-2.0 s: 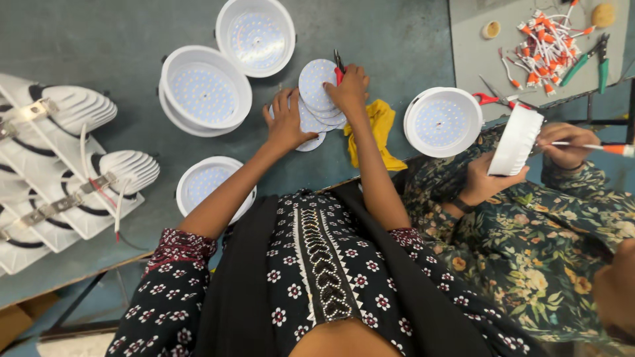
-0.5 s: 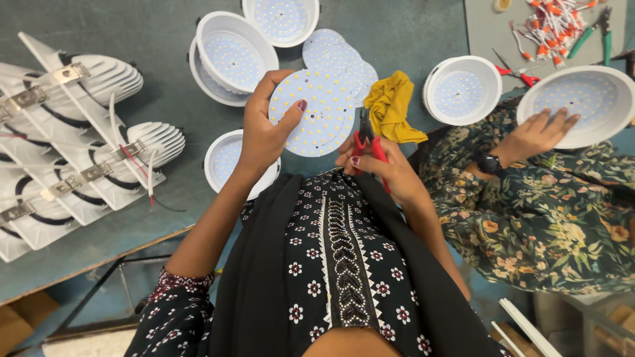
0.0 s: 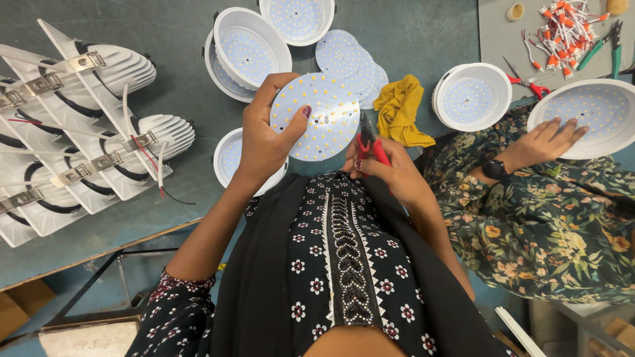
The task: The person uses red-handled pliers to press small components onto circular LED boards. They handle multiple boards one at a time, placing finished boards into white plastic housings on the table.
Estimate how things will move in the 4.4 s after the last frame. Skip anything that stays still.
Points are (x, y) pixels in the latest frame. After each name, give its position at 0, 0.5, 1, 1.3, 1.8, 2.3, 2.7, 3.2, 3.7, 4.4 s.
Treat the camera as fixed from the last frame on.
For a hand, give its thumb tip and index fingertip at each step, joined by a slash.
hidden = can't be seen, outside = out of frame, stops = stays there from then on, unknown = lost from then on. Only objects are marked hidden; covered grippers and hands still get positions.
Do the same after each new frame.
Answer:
red-handled pliers: (369, 144) (367, 146) (367, 149) (368, 150) (372, 152) (372, 154) (398, 133) (364, 140) (359, 160) (362, 155)
round white LED board: (315, 116) (313, 121) (314, 123) (313, 123) (315, 123) (315, 125) (322, 136) (314, 109) (311, 113) (311, 115)
left hand: (309, 111)/(304, 87) (306, 116)/(302, 93) (308, 116)/(303, 94) (307, 117)/(303, 93) (310, 116)/(306, 92) (310, 118)/(306, 93) (317, 128)/(319, 103) (320, 121)/(320, 101) (315, 129)/(315, 110) (317, 131)/(316, 111)
right hand: (362, 166)/(354, 159) (357, 167)/(352, 164) (357, 169)/(351, 163) (360, 169)/(354, 165) (359, 170)/(362, 170) (359, 164)/(364, 170) (367, 143)/(361, 142) (350, 142)/(347, 139) (345, 165)/(338, 172) (349, 163)/(344, 168)

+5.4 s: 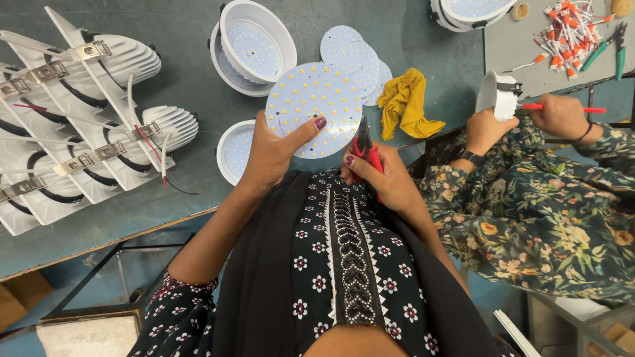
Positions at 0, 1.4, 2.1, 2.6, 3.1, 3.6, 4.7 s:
round white LED board: (315, 110) (315, 109) (316, 109) (315, 109) (315, 108) (317, 109) (311, 93)
left hand: (319, 125)/(320, 107) (320, 124)/(322, 105) (322, 123)/(322, 105) (322, 123)/(322, 105) (323, 121)/(324, 105) (323, 123)/(322, 101) (320, 116)/(318, 92)
right hand: (349, 159)/(344, 162) (351, 158)/(347, 162) (351, 157)/(347, 161) (350, 156)/(347, 161) (349, 154)/(350, 163) (357, 145)/(360, 163) (345, 147)/(335, 148)

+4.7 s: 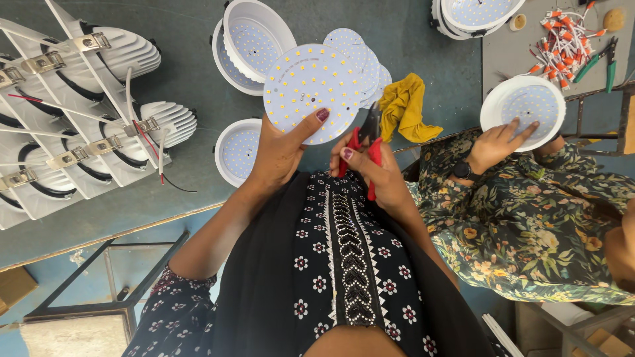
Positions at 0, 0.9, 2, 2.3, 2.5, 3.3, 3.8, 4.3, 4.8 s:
red-handled pliers: (365, 142) (359, 148) stops
left hand: (321, 118)/(319, 94) (323, 119)/(321, 94) (323, 121)/(321, 97) (322, 123)/(323, 99) (322, 123)/(322, 97) (325, 128)/(324, 107) (326, 126)/(325, 111) (321, 124)/(320, 98) (323, 128)/(324, 117)
right hand: (344, 150)/(334, 150) (340, 157)/(337, 160) (341, 155)/(337, 162) (343, 156)/(336, 164) (343, 156)/(335, 164) (345, 150)/(343, 164) (342, 147)/(343, 165) (341, 152)/(335, 166) (342, 149)/(343, 167)

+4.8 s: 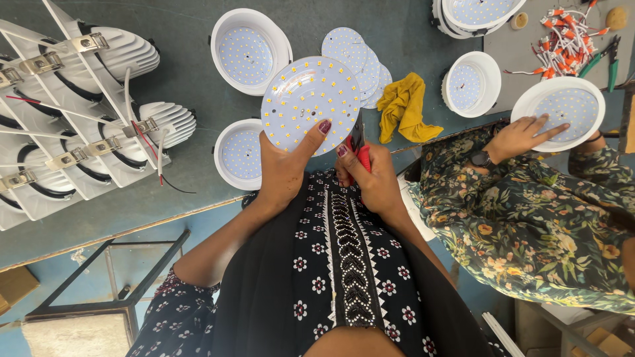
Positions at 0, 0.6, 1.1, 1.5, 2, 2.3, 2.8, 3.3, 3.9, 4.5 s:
red-handled pliers: (357, 149) (368, 146) (392, 130) (381, 134) (360, 154) stops
round white LED board: (311, 106) (306, 99) (319, 135) (315, 101) (320, 99) (319, 102) (320, 107) (319, 106) (313, 105) (318, 109)
left hand: (323, 128)/(324, 117) (315, 123)/(312, 94) (311, 153)/(320, 127) (323, 126)/(327, 112) (324, 122)/(328, 105) (327, 124)/(329, 105) (330, 130)/(333, 119) (329, 128)/(332, 116) (323, 130)/(327, 122) (327, 133)/(330, 120)
right hand: (341, 149)/(343, 168) (354, 149)/(345, 164) (364, 137)/(357, 133) (362, 141)/(355, 139) (342, 160)/(331, 162) (343, 159)/(336, 163) stops

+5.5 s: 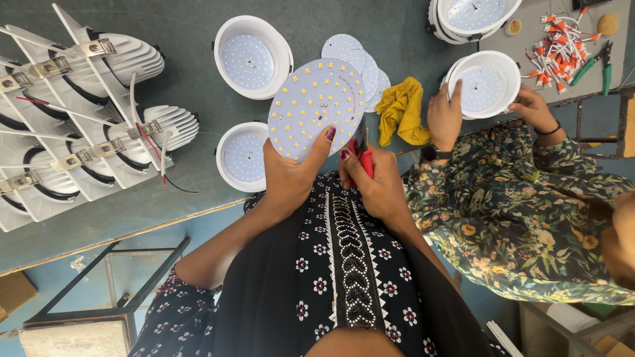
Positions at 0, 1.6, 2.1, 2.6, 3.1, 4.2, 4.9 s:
red-handled pliers: (360, 154) (373, 145) (374, 134) (368, 150) (369, 163) (365, 162) (368, 172)
round white LED board: (316, 109) outside (311, 11) stops
round white LED board: (343, 58) (343, 58) (343, 51) (341, 117) (338, 125) (332, 130) (327, 126)
left hand: (329, 136)/(331, 122) (331, 5)/outside (345, 47)/(334, 46) (329, 95)/(328, 88) (322, 98)/(306, 96) (319, 102)/(302, 99) (314, 103)/(296, 101)
right hand: (346, 154)/(348, 170) (358, 128)/(345, 139) (365, 135)/(354, 140) (357, 157)/(347, 162) (354, 170)/(344, 173) (351, 169)/(354, 179) (351, 178)/(346, 190)

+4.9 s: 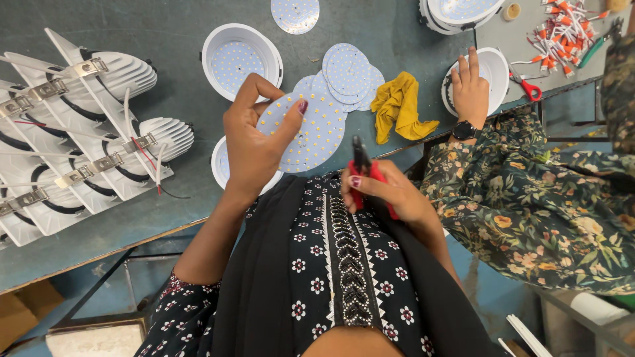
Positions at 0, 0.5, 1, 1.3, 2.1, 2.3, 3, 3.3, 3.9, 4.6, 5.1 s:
red-handled pliers: (364, 172) (350, 166) (385, 135) (380, 135) (380, 135) (380, 135) (371, 166) (377, 154) (374, 146) (355, 151) (384, 140)
round white LED board: (302, 132) (310, 137) (309, 140) (314, 141) (314, 139) (314, 139) (320, 143) (313, 115) (322, 128) (310, 137) (320, 129)
left hand: (303, 105)/(285, 105) (317, 119)/(302, 122) (309, 108)/(293, 108) (313, 110)/(297, 110) (311, 111)/(299, 109) (309, 113)/(298, 111) (314, 141)/(325, 116) (313, 125)/(301, 86) (325, 137)/(312, 104) (313, 142)/(302, 110) (321, 137)/(309, 105)
right hand: (347, 179)/(343, 190) (340, 173)/(340, 189) (349, 151)/(345, 144) (356, 149)/(352, 127) (352, 152)/(352, 139) (355, 151)/(351, 134) (363, 152)/(363, 140) (360, 158)/(356, 140) (356, 145)/(363, 129) (344, 154)/(345, 139) (364, 142)/(370, 127)

